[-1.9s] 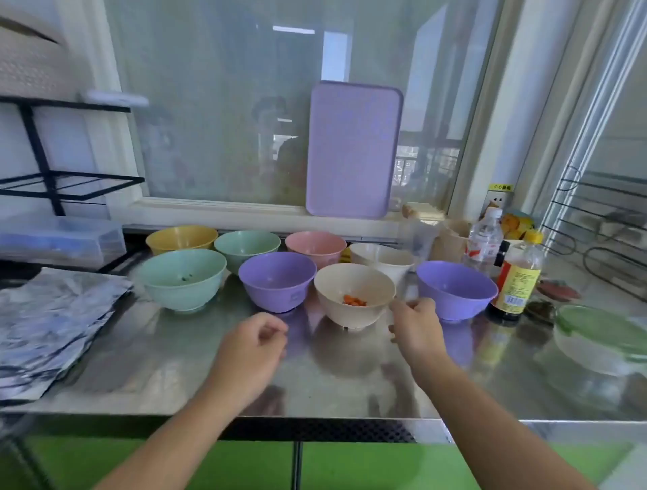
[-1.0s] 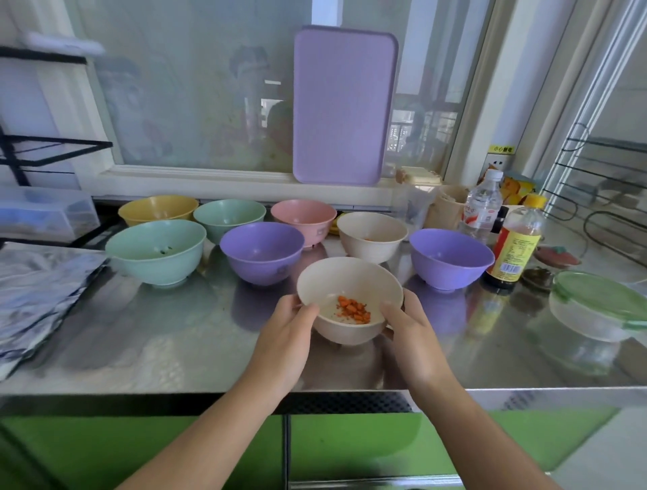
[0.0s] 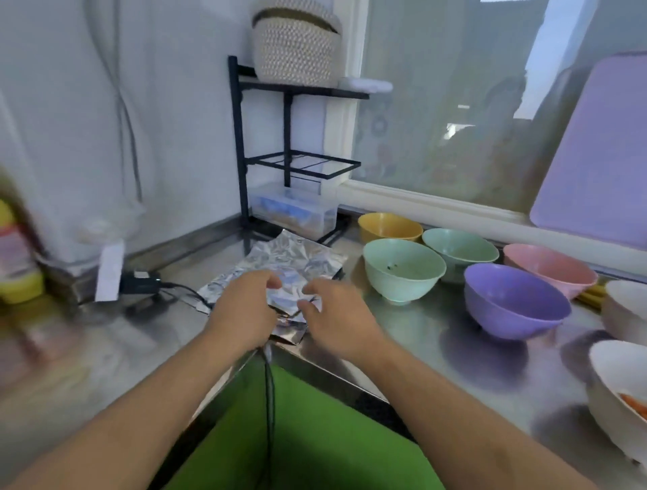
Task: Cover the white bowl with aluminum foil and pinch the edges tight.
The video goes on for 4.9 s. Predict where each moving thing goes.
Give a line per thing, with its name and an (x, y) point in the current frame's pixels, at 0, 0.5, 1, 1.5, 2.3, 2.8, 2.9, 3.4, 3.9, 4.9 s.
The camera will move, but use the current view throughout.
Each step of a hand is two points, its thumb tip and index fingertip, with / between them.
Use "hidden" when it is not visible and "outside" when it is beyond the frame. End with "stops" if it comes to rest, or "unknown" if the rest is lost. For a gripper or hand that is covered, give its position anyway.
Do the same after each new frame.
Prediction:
aluminum foil sheet: (288, 271) (287, 269) (282, 266) (293, 290) (481, 289) (621, 396) (611, 394) (603, 409) (606, 411) (640, 438)
left hand: (255, 315)/(279, 287) (245, 303)/(251, 287) (234, 264)/(247, 288) (249, 316)/(248, 298) (472, 302)/(465, 322) (629, 397)/outside (628, 386)/(641, 408) (609, 383)/(588, 395) (600, 377)/(608, 404) outside
right hand: (302, 300)/(304, 292) (303, 307)/(297, 305) (318, 282)/(310, 279) (348, 300)/(340, 298) (613, 316)/(632, 346) outside outside outside outside outside

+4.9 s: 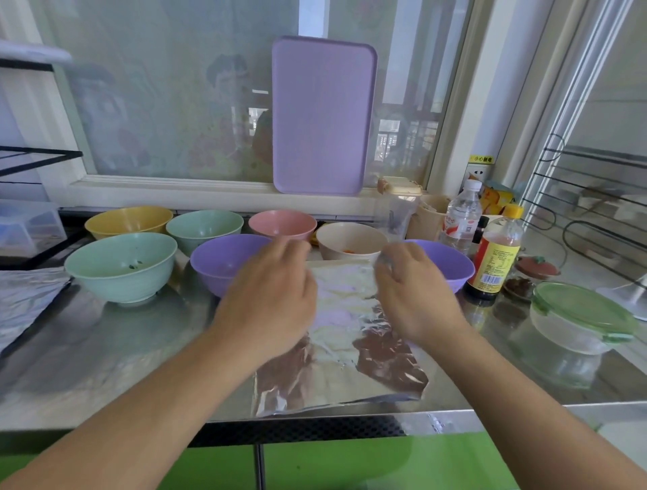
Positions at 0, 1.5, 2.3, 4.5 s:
aluminum foil sheet: (342, 338) (334, 346) (327, 333) (346, 354)
left hand: (305, 266)/(304, 259) (318, 308)/(308, 323) (357, 379)/(329, 284) (340, 305)/(334, 291)
right hand: (387, 266)/(388, 278) (341, 313)/(345, 316) (309, 306)/(311, 292) (351, 296)/(342, 289)

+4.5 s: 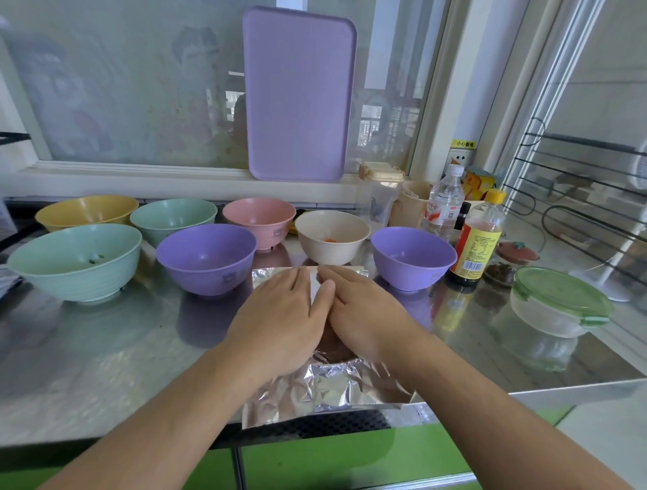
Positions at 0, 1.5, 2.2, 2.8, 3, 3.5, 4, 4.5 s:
aluminum foil sheet: (326, 349) (317, 314) (314, 320) (317, 314) (323, 313) (322, 309) stops
left hand: (318, 298)/(313, 283) (333, 381)/(325, 288) (317, 370)/(317, 307) (307, 364)/(322, 323) (306, 359)/(324, 319) (320, 363)/(331, 334) (327, 365)/(336, 343) (325, 359)/(341, 339)
right hand: (330, 287)/(321, 280) (329, 355)/(314, 346) (331, 362)/(315, 342) (362, 355)/(345, 337) (365, 353)/(346, 340) (362, 351)/(351, 339) (356, 352)/(349, 336) (360, 350)/(355, 325)

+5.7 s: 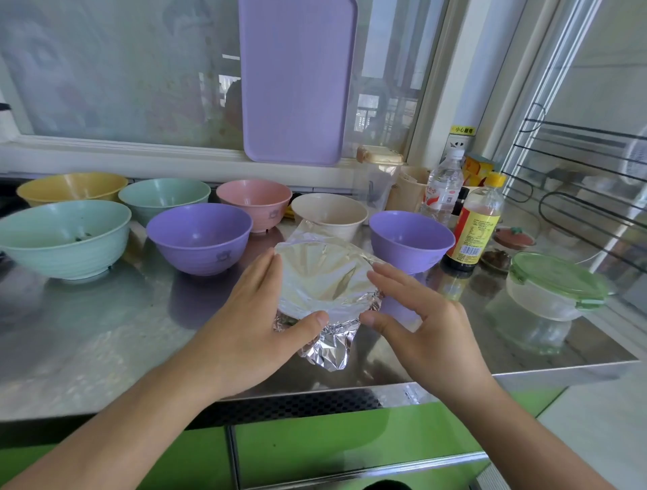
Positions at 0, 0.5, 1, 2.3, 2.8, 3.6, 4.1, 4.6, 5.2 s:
white bowl with orange food pieces: hidden hidden hidden (341, 325) (338, 328) (309, 333) hidden hidden hidden
aluminum foil sheet: (326, 283) (327, 283) (326, 284) (338, 271) (340, 271) (326, 283) (332, 282) (333, 283) (320, 284)
left hand: (321, 312)/(279, 242) (319, 313)/(282, 243) (314, 314)/(287, 241) (329, 313)/(333, 315) (329, 319)/(329, 320) (293, 313)/(298, 318) (324, 320)/(322, 324) (316, 324)/(314, 328) (319, 329)/(323, 328)
right hand: (365, 314)/(370, 273) (388, 286)/(371, 283) (366, 313)/(362, 303) (361, 310)/(359, 307) (348, 312)/(345, 312) (350, 320)/(343, 314) (352, 321)/(352, 309) (352, 323)/(354, 312) (348, 319)/(345, 317)

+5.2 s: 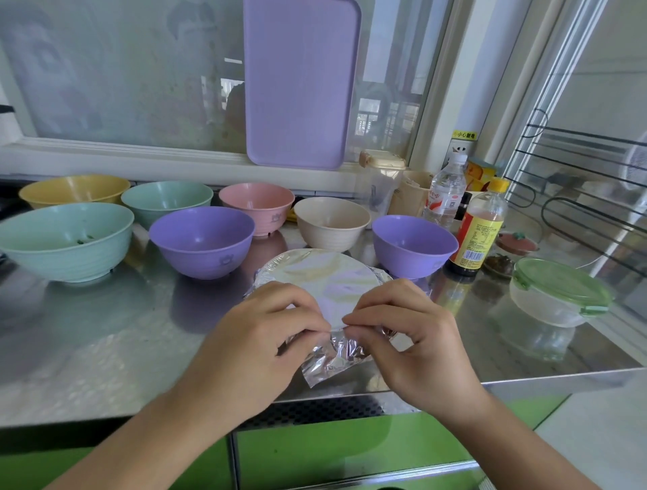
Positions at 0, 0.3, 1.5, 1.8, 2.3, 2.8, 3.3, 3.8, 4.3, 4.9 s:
left hand: (324, 335)/(328, 335) (320, 331)/(322, 332) (331, 327)/(331, 325) (324, 328)/(326, 329) (334, 334)/(334, 333) (321, 330)/(321, 332) (339, 333)/(331, 327) (327, 327)/(322, 330) (328, 340)/(324, 333) (332, 331)/(331, 334)
right hand: (353, 325)/(350, 323) (362, 321)/(359, 321) (352, 319)/(351, 317) (354, 320)/(353, 318) (347, 323)/(342, 319) (352, 324)/(353, 311) (351, 324)/(353, 316) (350, 322)/(358, 305) (356, 314)/(359, 312) (362, 312)/(362, 308)

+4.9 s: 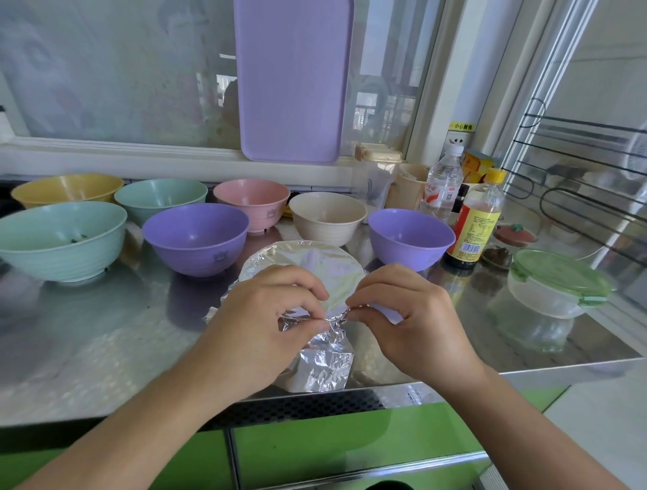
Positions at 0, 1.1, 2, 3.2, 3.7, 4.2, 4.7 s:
white bowl with orange food pieces: hidden hidden (321, 336) (323, 338) (314, 341) (310, 345) (311, 349)
left hand: (325, 326)/(323, 329) (317, 327)/(317, 329) (317, 325)/(307, 326) (325, 330)/(322, 333) (312, 331)/(313, 335) (310, 335)/(309, 341) (310, 338)/(309, 343)
right hand: (356, 306)/(356, 303) (359, 311)/(356, 301) (352, 312)/(353, 313) (345, 318)/(354, 314) (344, 331)/(373, 298) (340, 337)/(352, 291) (339, 338)/(349, 293)

